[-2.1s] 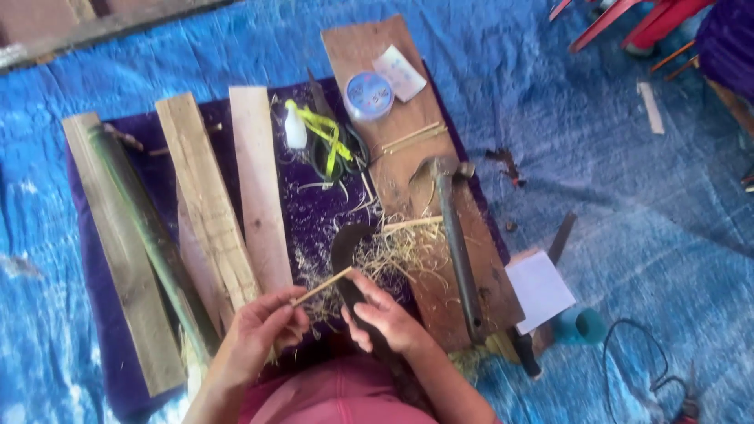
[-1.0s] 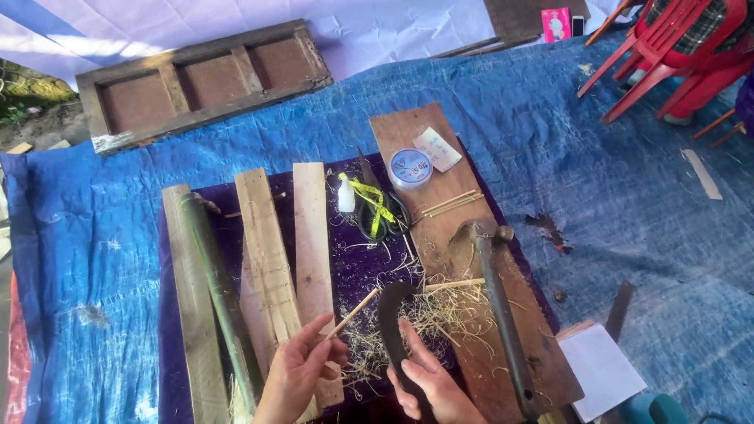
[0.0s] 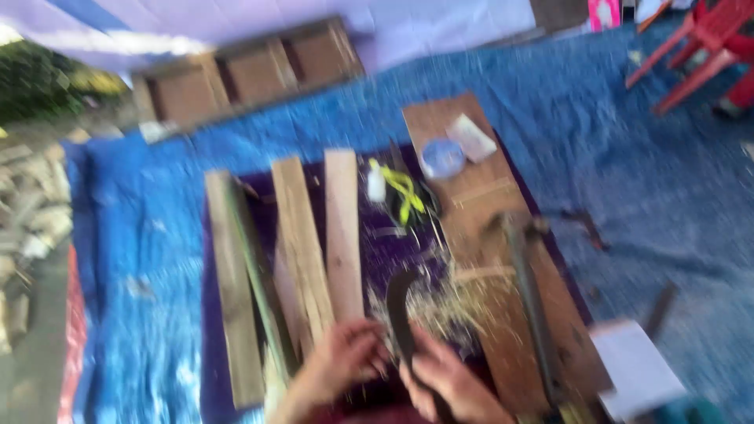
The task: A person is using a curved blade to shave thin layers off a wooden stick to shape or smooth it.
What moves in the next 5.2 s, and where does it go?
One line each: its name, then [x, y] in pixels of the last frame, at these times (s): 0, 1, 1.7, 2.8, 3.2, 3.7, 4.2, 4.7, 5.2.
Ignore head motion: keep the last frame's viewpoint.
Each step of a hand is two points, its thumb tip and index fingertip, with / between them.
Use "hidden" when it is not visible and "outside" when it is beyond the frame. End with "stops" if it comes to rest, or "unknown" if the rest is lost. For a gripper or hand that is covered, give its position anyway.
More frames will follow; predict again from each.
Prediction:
dark curved blade knife: [408, 347] [404, 361] [465, 338] [437, 350] stops
left hand: [374, 337]/[386, 333] [376, 343]/[395, 348] [360, 346]/[381, 341] stops
right hand: [407, 356]/[386, 337] [402, 373]/[381, 338] [464, 339]/[452, 296] [435, 351]/[426, 312] [432, 350]/[421, 315] [434, 350]/[424, 314] [434, 350]/[427, 315] [431, 349]/[421, 313] [433, 349]/[420, 318]

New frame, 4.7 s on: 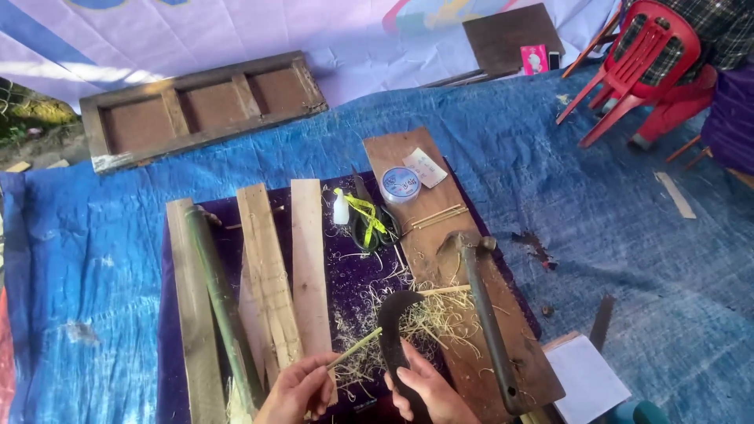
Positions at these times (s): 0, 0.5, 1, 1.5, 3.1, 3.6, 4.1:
left hand: [325, 371]/[344, 363] [326, 370]/[345, 360] [324, 370]/[338, 349] [323, 371]/[336, 348] unknown

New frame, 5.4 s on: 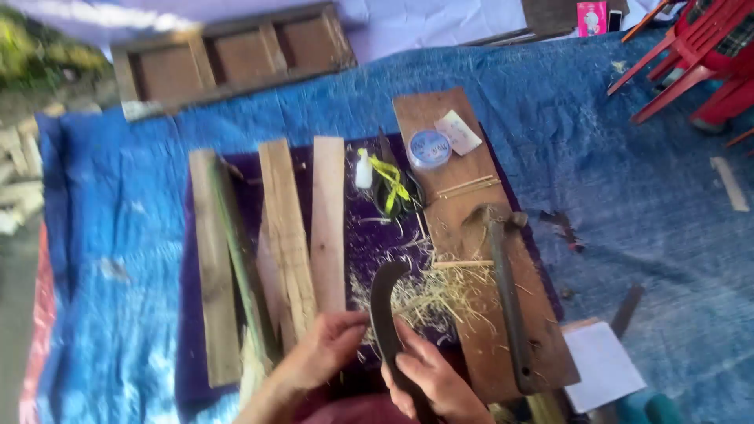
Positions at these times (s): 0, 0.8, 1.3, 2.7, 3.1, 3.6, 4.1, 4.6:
dark curved blade knife: [389, 342] [454, 331] [420, 342] [418, 337] [411, 336] [448, 330] [443, 326] [408, 345]
thin bamboo stick: hidden [371, 320] [380, 317] [359, 283] [367, 304] [374, 318] [376, 331] [374, 331]
left hand: [365, 331]/[384, 326] [340, 339]/[362, 335] [359, 331]/[376, 324] [334, 306]/[346, 294] [345, 329]/[358, 310] [347, 336]/[369, 325] [345, 341]/[366, 330] [355, 341]/[376, 326]
right hand: [404, 349]/[383, 317] [450, 334]/[440, 291] [421, 357]/[413, 307] [415, 329]/[415, 289] [415, 345]/[406, 296] [447, 330]/[438, 285] [439, 332]/[427, 294] [415, 351]/[394, 312]

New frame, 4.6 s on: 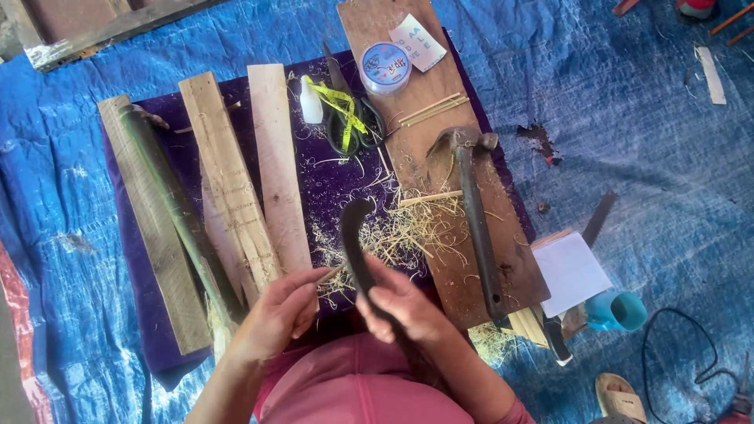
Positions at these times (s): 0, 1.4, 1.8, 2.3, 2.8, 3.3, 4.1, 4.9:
dark curved blade knife: [366, 285] [366, 295] [346, 306] [349, 292] [345, 297] [423, 262] [349, 288] [398, 275]
thin bamboo stick: [332, 273] [338, 290] [350, 270] [357, 258] [356, 264] [322, 271] [355, 251] [322, 279]
left hand: [311, 286]/[334, 268] [324, 299]/[348, 292] [328, 295]/[348, 288] [335, 279]/[358, 277] [327, 278]/[353, 276] [293, 293]/[321, 277] [327, 269]/[349, 274] [298, 303]/[324, 281]
right hand: [373, 290]/[350, 253] [371, 302]/[350, 279] [354, 313]/[339, 265] [359, 298]/[344, 249] [360, 300]/[348, 248] [419, 260]/[415, 221] [358, 292]/[378, 238] [397, 277]/[399, 232]

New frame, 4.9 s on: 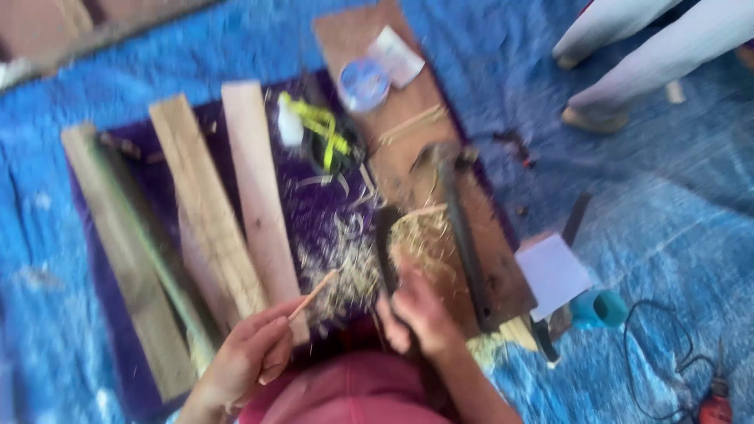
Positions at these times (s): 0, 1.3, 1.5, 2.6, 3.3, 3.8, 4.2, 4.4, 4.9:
dark curved blade knife: [391, 285] [377, 285] [339, 308] [340, 310] [354, 298] [359, 298] [346, 317] [331, 328] [340, 314]
thin bamboo stick: [313, 293] [325, 275] [343, 273] [343, 279] [321, 297] [323, 299] [339, 291] [343, 284] [352, 276]
left hand: [290, 320]/[315, 295] [294, 305]/[317, 286] [315, 302]/[334, 297] [315, 305]/[334, 292] [294, 319]/[314, 307] [300, 320]/[319, 304] [309, 312]/[328, 308] [319, 305]/[330, 325] [329, 298]/[339, 305]
right hand: [390, 288]/[389, 240] [378, 286]/[365, 241] [342, 314]/[326, 274] [348, 316]/[335, 265] [360, 306]/[343, 271] [365, 303]/[344, 274] [351, 332]/[336, 270] [340, 339]/[321, 288] [350, 322]/[335, 271]

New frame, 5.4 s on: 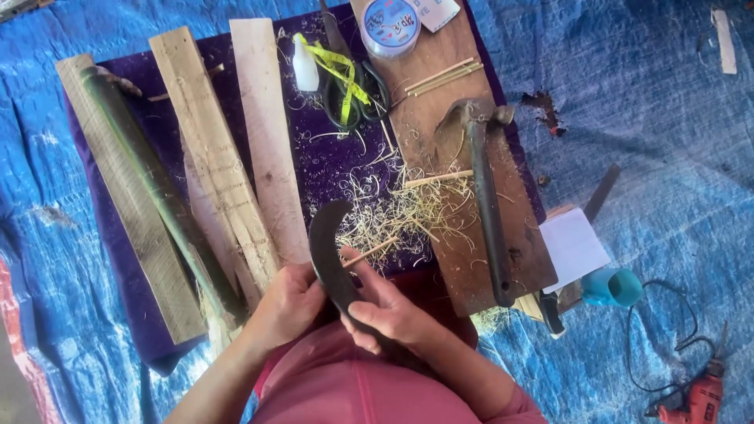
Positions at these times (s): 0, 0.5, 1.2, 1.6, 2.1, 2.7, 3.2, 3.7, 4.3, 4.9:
dark curved blade knife: [343, 291] [346, 288] [347, 291] [417, 255] [403, 258] [417, 257] [418, 258] [424, 252] [426, 249] [363, 275]
thin bamboo stick: [360, 257] [361, 255] [360, 253] [328, 263] [335, 269] [327, 260] [329, 256] [327, 258] [337, 252] [351, 254]
left hand: [331, 275]/[345, 291] [338, 278]/[352, 276] [333, 279]/[347, 267] [300, 288]/[316, 271] [306, 283]/[328, 269] [299, 282]/[320, 274] [305, 277]/[320, 277] [304, 279]/[319, 276] [310, 276]/[328, 268] [326, 275]/[345, 274]
right hand: [350, 305]/[337, 256] [354, 306]/[342, 244] [351, 306]/[335, 255] [410, 263]/[400, 220] [401, 268]/[393, 226] [410, 261]/[404, 213] [410, 258]/[402, 211] [417, 253]/[405, 222] [418, 254]/[415, 206] [366, 288]/[351, 242]

